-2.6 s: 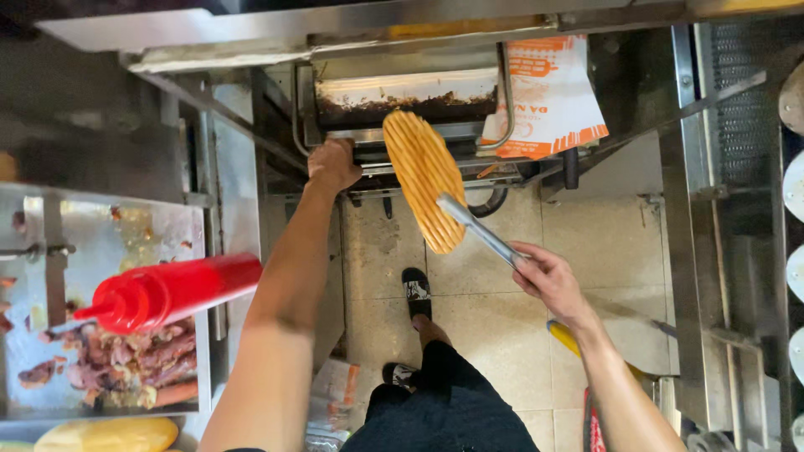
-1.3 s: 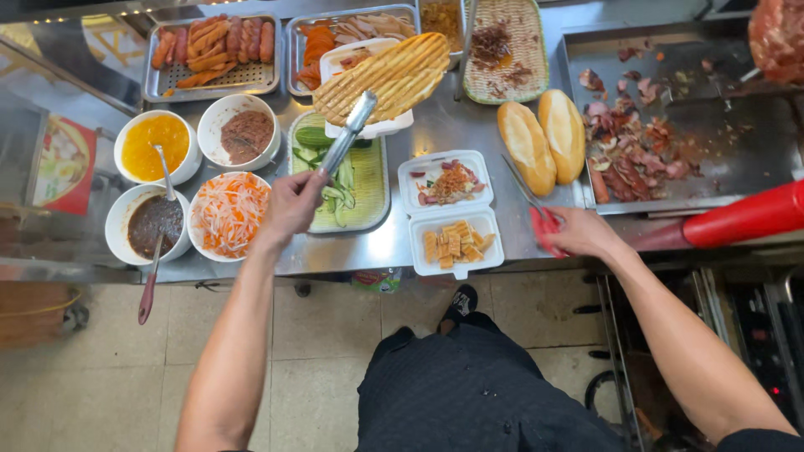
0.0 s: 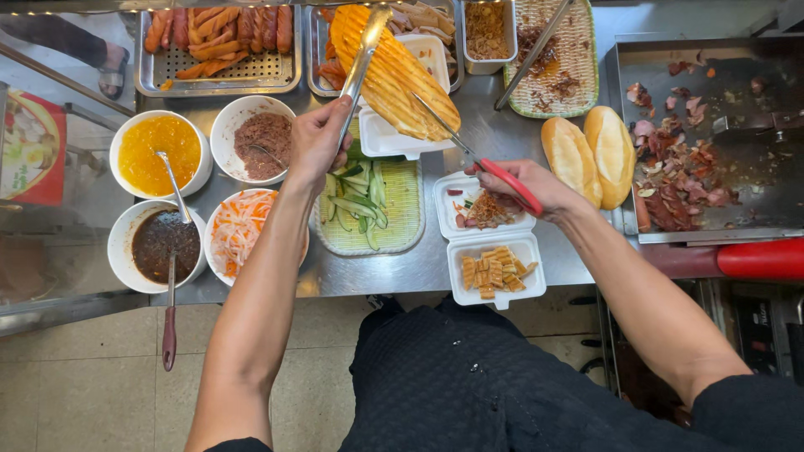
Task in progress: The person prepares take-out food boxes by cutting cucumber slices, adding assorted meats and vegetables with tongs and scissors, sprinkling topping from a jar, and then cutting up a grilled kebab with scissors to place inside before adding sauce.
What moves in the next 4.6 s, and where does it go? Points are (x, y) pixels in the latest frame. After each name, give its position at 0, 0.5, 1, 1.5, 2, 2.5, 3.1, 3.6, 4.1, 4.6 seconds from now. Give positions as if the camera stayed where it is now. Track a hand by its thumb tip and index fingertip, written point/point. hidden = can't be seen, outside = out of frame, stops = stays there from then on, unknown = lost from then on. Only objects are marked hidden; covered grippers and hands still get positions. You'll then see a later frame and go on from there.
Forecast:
grilled flat bread: (392, 73) (409, 89) (350, 86) (363, 128) (354, 130) (365, 130) (374, 130) (369, 122) (376, 129) (358, 124)
metal tongs: (357, 75) (377, 89) (304, 75) (327, 140) (325, 141) (339, 137) (349, 134) (349, 128) (360, 136) (347, 132)
red-handled scissors: (484, 163) (459, 145) (453, 157) (438, 172) (437, 181) (439, 174) (429, 171) (423, 177) (420, 169) (465, 132)
left hand: (347, 100)/(358, 101) (357, 112)/(368, 118) (306, 95)/(320, 110) (337, 160)/(345, 156) (337, 164)/(343, 160) (349, 162)/(356, 161) (360, 163)/(368, 161) (360, 156)/(372, 156) (366, 157)/(374, 163) (357, 152)/(366, 156)
right hand: (482, 179)/(468, 175) (453, 155)/(461, 172) (451, 169)/(440, 179) (435, 179)/(422, 195) (438, 186)/(423, 206) (431, 179)/(425, 200) (430, 171)/(414, 196) (425, 177)/(409, 204) (419, 167)/(408, 194) (443, 150)/(461, 132)

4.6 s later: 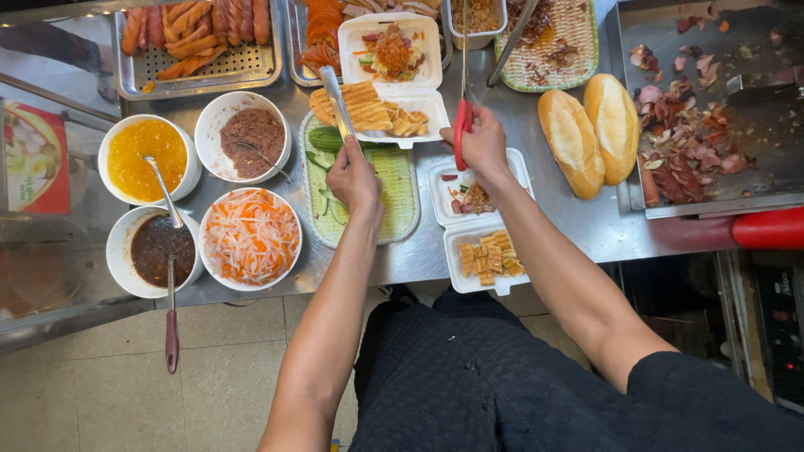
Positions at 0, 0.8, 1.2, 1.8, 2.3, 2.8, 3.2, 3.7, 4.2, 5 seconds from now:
grilled flat bread: (349, 107) (353, 79) (363, 83) (355, 94) (385, 83) (403, 94) (383, 82) (402, 78) (389, 81) (381, 93)
metal tongs: (339, 116) (346, 87) (357, 89) (352, 102) (356, 76) (384, 78) (356, 76) (381, 84) (373, 86) (379, 90)
red-handled scissors: (464, 107) (439, 150) (420, 141) (398, 133) (456, 135) (461, 133) (464, 152) (445, 134) (431, 142) (417, 134)
left hand: (350, 136)/(361, 140) (356, 117)/(369, 114) (366, 119)/(375, 116) (360, 125)/(365, 128) (358, 111)/(374, 122) (373, 108)/(385, 117) (356, 98)/(368, 104) (391, 106)/(409, 117) (383, 111)/(387, 114) (386, 113)/(388, 115)
right hand: (441, 128)/(460, 107) (428, 158)/(424, 164) (416, 148)/(407, 165) (388, 136)/(387, 158) (454, 146)/(445, 156) (465, 143)/(454, 157) (465, 166)/(461, 177) (440, 138)/(432, 158) (434, 145)/(421, 167) (415, 139)/(416, 169)

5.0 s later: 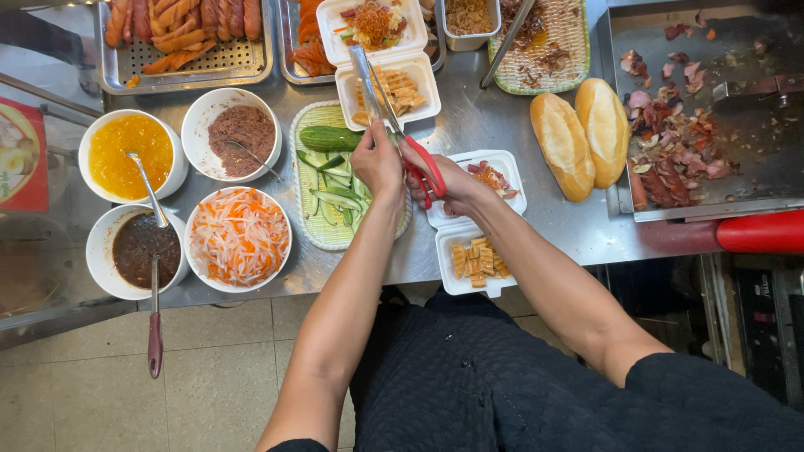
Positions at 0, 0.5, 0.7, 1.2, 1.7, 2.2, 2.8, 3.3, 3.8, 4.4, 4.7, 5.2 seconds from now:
metal tongs: (368, 95) (365, 138) (352, 141) (346, 160) (359, 123) (606, 174) (665, 159) stops
red-handled scissors: (406, 139) (400, 138) (391, 141) (511, 182) (572, 219) (583, 225) stops
red squeeze bottle: (761, 232) (761, 232) (761, 232) (761, 232) (761, 232) outside (785, 233) (579, 238) (576, 240) (629, 224) (657, 216) (589, 162)
left hand: (375, 118)/(377, 120) (371, 164)/(376, 165) (358, 168)/(354, 169) (347, 194)/(338, 189) (363, 164)/(358, 158) (617, 225)/(598, 207) (634, 235)/(623, 218) (454, 275)/(454, 268) (469, 241)/(467, 226) (464, 242)/(462, 228) (458, 241)/(456, 232) (415, 236)/(418, 226)
right hand: (404, 145)/(405, 174) (395, 146)/(398, 168) (386, 148)/(391, 172) (501, 217)/(519, 195) (578, 260)/(593, 233) outside/(758, 232) outside/(781, 204) (561, 246)/(585, 217) (554, 245)/(578, 225) (606, 231)/(640, 205) (629, 222)/(654, 207) (627, 162)/(601, 140)

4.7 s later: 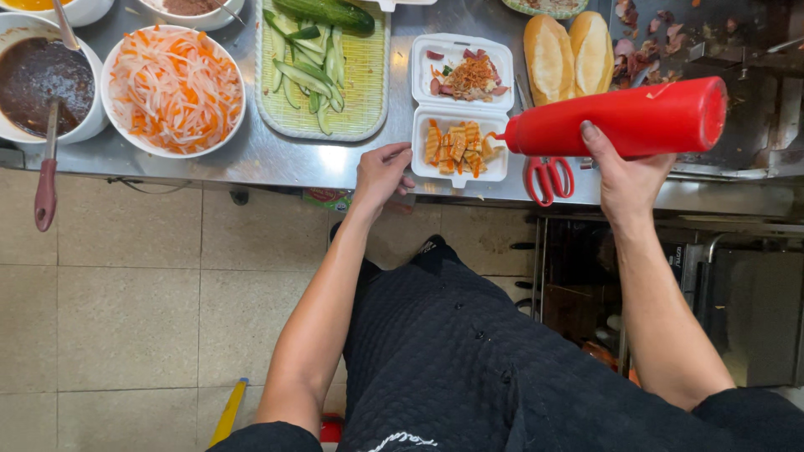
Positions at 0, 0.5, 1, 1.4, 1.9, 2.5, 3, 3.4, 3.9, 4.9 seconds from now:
red squeeze bottle: (616, 122) (556, 57) outside outside outside outside outside outside (795, 186) (795, 186)
left hand: (409, 152)/(409, 146) (362, 131)/(368, 126) (333, 55)/(344, 55) (333, 59)/(346, 59) (342, 58)/(351, 65) outside (779, 152)/(792, 104) (781, 135)/outside (791, 173)/outside (764, 314)/(752, 229)
right hand: (587, 128)/(613, 114) (597, 57)/(572, 44) outside outside outside (609, 20)/outside outside outside outside (759, 341)/(685, 301)

